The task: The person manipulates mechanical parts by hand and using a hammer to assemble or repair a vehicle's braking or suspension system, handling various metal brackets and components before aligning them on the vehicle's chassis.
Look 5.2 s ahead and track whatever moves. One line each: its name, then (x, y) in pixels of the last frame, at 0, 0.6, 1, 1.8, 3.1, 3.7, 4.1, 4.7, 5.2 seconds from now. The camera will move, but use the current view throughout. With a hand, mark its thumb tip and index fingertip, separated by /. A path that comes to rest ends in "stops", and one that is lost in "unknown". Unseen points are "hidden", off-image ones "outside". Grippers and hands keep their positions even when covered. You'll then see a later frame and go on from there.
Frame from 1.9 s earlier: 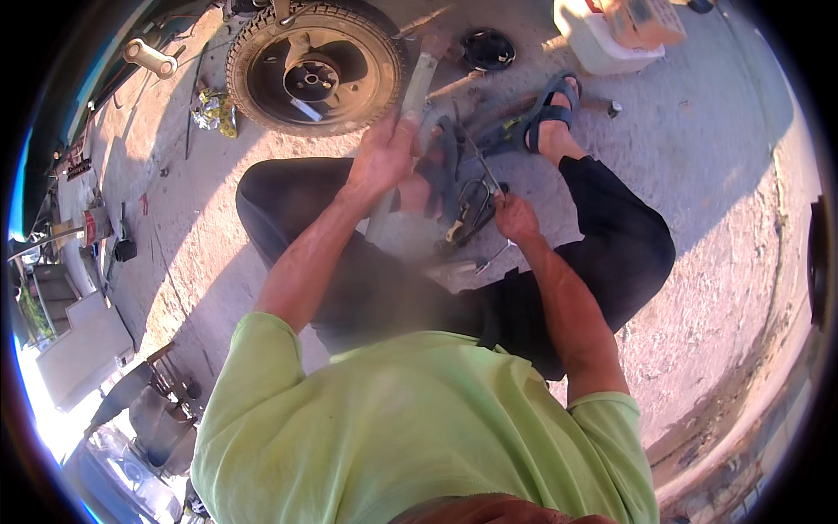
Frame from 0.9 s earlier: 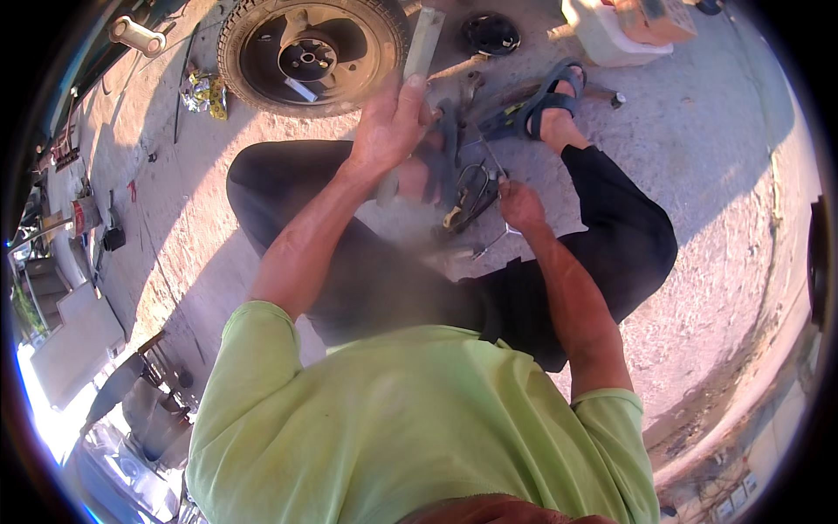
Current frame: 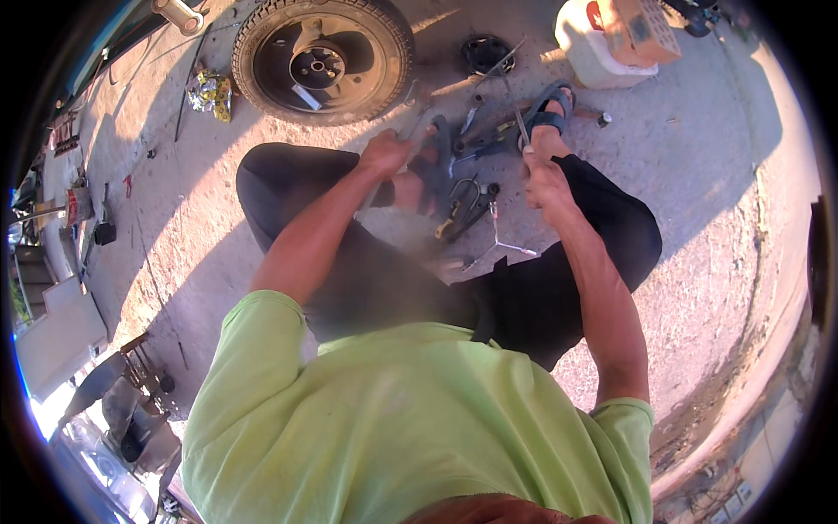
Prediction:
claw hammer with metal handle: (397, 151) (409, 140) (433, 96) stops
T-handle socket wrench: (519, 121) (559, 61) (566, 35) (577, 24) (562, 27) (541, 31) (537, 26) (500, 83) (470, 104)
left hand: (407, 142)/(394, 147) (413, 144)/(400, 134) (479, 140)/(471, 130) (465, 113)/(467, 104) (438, 112)/(443, 99) (440, 109)/(445, 96) (433, 125)/(439, 102) (443, 118)/(441, 98) (443, 117)/(437, 106)
right hand: (525, 152)/(521, 176) (555, 39)/(549, 64) (570, 44)/(566, 68) (584, 38)/(587, 63) (566, 44)/(561, 70) (547, 49)/(547, 74) (540, 45)/(543, 68) (506, 103)/(506, 119) (474, 135)/(476, 152)

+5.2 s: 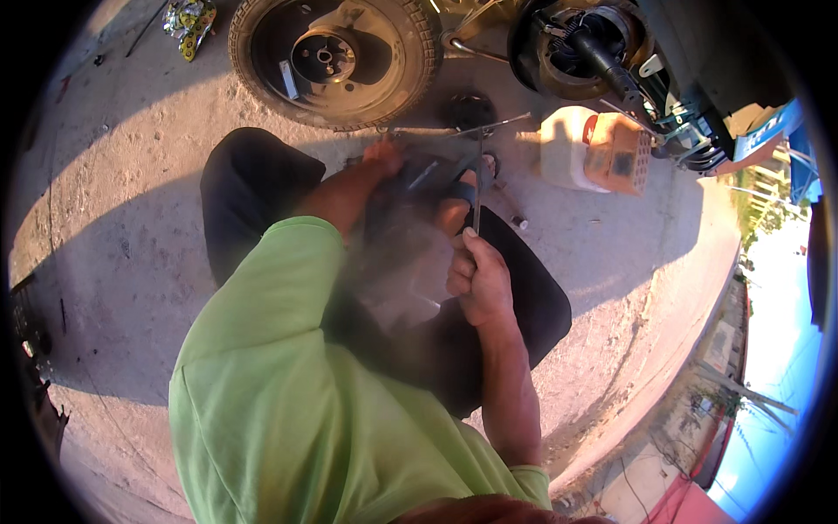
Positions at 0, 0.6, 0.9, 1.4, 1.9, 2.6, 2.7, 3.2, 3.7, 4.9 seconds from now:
claw hammer with metal handle: (355, 214) (355, 214) (355, 214) (355, 214) (355, 214) (355, 214) (355, 214) (347, 223) (357, 216) (388, 201)
T-handle socket wrench: (478, 199) (473, 214) (460, 204) (447, 192) (411, 206) (416, 208) (416, 208) (415, 206) (404, 202) (413, 202)
left hand: (409, 157)/(407, 141) (422, 145)/(417, 133) (405, 148)/(408, 136) (405, 158)/(402, 138) (406, 164)/(403, 142) (371, 167)/(358, 156) (357, 186)/(347, 181) (344, 189)/(334, 180) (375, 166)/(368, 149) (395, 163)/(381, 158)
right hand: (468, 230)/(463, 245) (453, 237)/(448, 251) (443, 234)/(434, 247) (435, 219)/(418, 234) (407, 226)/(398, 236) (408, 230)/(407, 242) (409, 229)/(407, 242) (405, 235)/(409, 238) stops

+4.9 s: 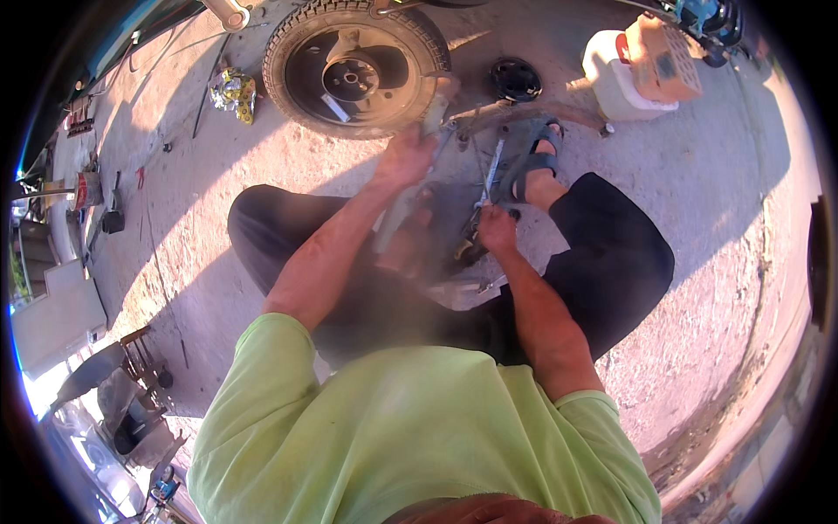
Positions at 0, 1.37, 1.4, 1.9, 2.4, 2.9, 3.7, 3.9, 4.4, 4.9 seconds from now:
claw hammer with metal handle: (414, 160) (391, 204) (393, 202) (409, 171) stops
T-handle socket wrench: (483, 177) (481, 187) (482, 186) (485, 183) (489, 181) (500, 159) (518, 171) (507, 174) (514, 185) (514, 180)
left hand: (434, 138)/(426, 141) (417, 186)/(406, 185) (419, 185)/(407, 179) (476, 170)/(462, 150) (478, 149)/(468, 141) (482, 133)/(470, 126) (500, 139)/(482, 129) (492, 146)/(477, 136) (496, 157)/(480, 148) (491, 167)/(477, 154)
right hand: (484, 209)/(486, 212) (476, 204)/(480, 212) (475, 204)/(479, 211) (476, 213)/(478, 219) (479, 208)/(477, 223) (486, 191)/(481, 207) (514, 200)/(507, 218) (502, 200)/(498, 218) (514, 215)/(509, 227) (527, 205)/(527, 213)

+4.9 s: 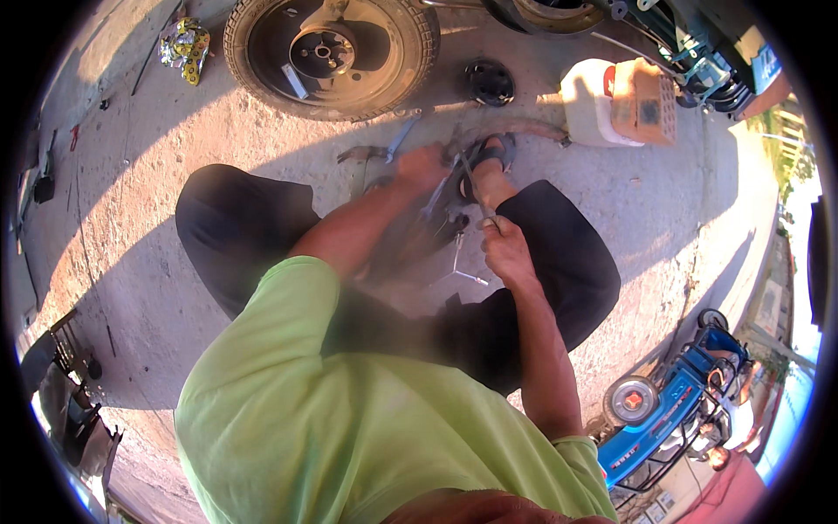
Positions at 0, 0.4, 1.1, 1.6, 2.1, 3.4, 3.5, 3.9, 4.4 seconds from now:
claw hammer with metal handle: (361, 177) (361, 177) (357, 205) (371, 192) (381, 193) (383, 192) (385, 193) (385, 192) (402, 174)
T-handle socket wrench: (478, 194) (464, 199) (457, 204) (456, 199) (457, 199) (461, 187) stops
left hand: (450, 172)/(437, 155) (437, 179)/(430, 160) (378, 184)/(367, 184) (385, 166)/(378, 159) (401, 162)/(393, 154) (404, 172)/(401, 154) (406, 172)/(402, 155) (410, 166)/(403, 155) (418, 159)/(413, 139)
right hand: (488, 223)/(484, 229) (472, 229)/(472, 235) (456, 232)/(458, 236) (456, 227)/(459, 233) (457, 223)/(459, 226) (467, 217)/(472, 218) (468, 215)/(466, 217) (470, 213)/(478, 215) (464, 216)/(455, 224)

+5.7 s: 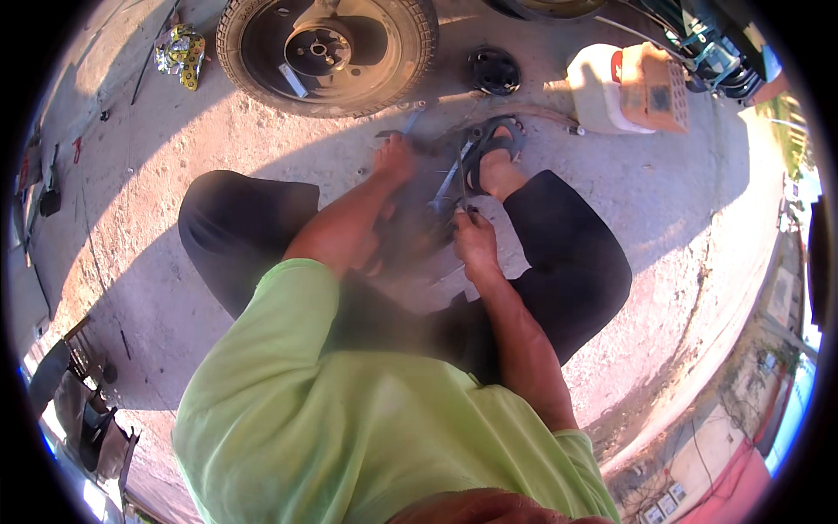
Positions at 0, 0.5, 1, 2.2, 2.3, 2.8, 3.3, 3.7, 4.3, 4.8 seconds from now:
claw hammer with metal handle: (388, 177) (392, 162) (392, 162) (392, 162) (392, 162) (392, 162) (383, 197) (396, 155) stops
T-handle socket wrench: (463, 183) (441, 190) (449, 157) (410, 167) (409, 164) (464, 206) (463, 184) (464, 174) (486, 171) (487, 172)
left hand: (414, 161)/(405, 142) (437, 161)/(432, 148) (454, 170)/(446, 153) (451, 174)/(446, 154) (452, 174)/(447, 155) (417, 156)/(405, 141) (399, 172)/(387, 160) (423, 147)/(417, 128) (435, 130)/(433, 124) (445, 141)/(442, 133)
right hand: (458, 211)/(453, 223) (441, 208)/(439, 221) (435, 202)/(435, 212) (403, 218)/(403, 226) (407, 222)/(408, 228) (454, 247)/(448, 256) (456, 219)/(451, 226) (454, 208)/(445, 219) (467, 207)/(461, 214) (471, 206)/(464, 213)

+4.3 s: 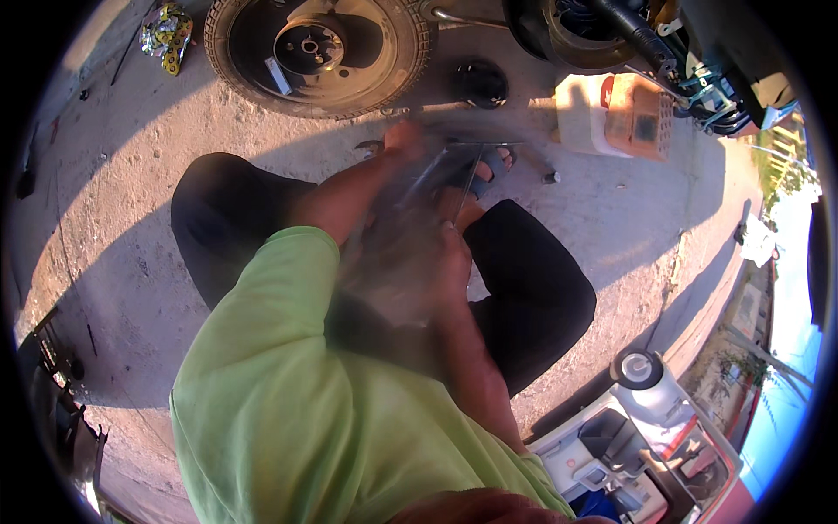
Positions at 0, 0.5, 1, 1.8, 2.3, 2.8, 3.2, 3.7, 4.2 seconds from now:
claw hammer with metal handle: (372, 152) (372, 152) (372, 152) (372, 152) (372, 152) (372, 152) (373, 189) (360, 170) (374, 165)
T-handle socket wrench: (467, 190) (469, 192) (465, 193) (457, 199) (452, 189) (433, 209) (427, 213) (422, 210) (418, 209)
left hand: (415, 138)/(414, 132) (426, 151)/(423, 143) (415, 166)/(413, 155) (411, 177)/(414, 160) (412, 171)/(414, 157) (417, 180)/(411, 158) (402, 169)/(394, 149) (381, 159)/(377, 153) (399, 161)/(392, 128)
right hand: (445, 224)/(439, 231) (449, 224)/(442, 231) (447, 225)/(442, 233) (440, 231)/(431, 238) (437, 222)/(432, 230) (427, 245)/(421, 249) (421, 249)/(423, 255) (404, 262)/(407, 258) (402, 248)/(405, 247)

